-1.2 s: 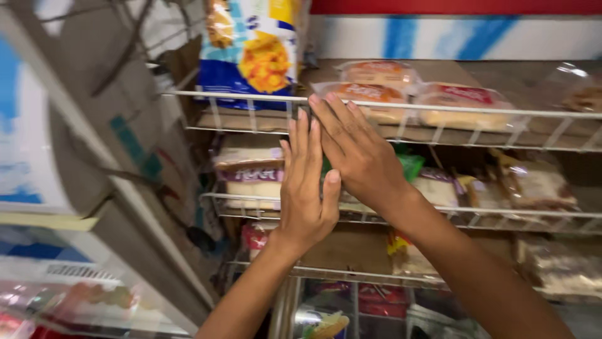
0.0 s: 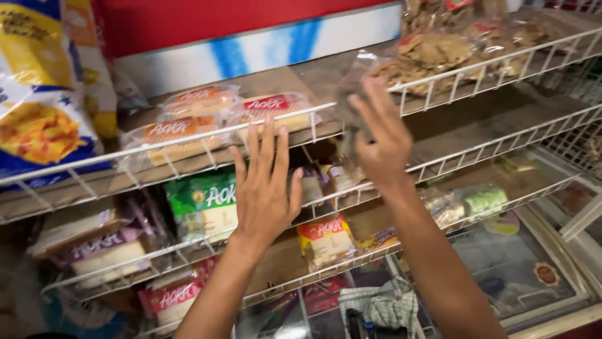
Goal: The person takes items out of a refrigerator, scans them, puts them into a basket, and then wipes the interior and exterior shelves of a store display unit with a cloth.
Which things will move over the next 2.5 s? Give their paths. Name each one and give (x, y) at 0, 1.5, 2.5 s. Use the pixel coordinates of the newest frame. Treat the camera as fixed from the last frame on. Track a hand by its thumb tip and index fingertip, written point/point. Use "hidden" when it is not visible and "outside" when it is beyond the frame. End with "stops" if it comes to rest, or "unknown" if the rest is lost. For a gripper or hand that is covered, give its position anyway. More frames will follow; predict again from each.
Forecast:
grey-green cloth: (351, 118) (472, 174) outside
left hand: (298, 173)/(281, 129) (388, 211)/(390, 184) outside
right hand: (368, 122)/(353, 94) (487, 172)/(489, 160) (352, 329)/(353, 318)

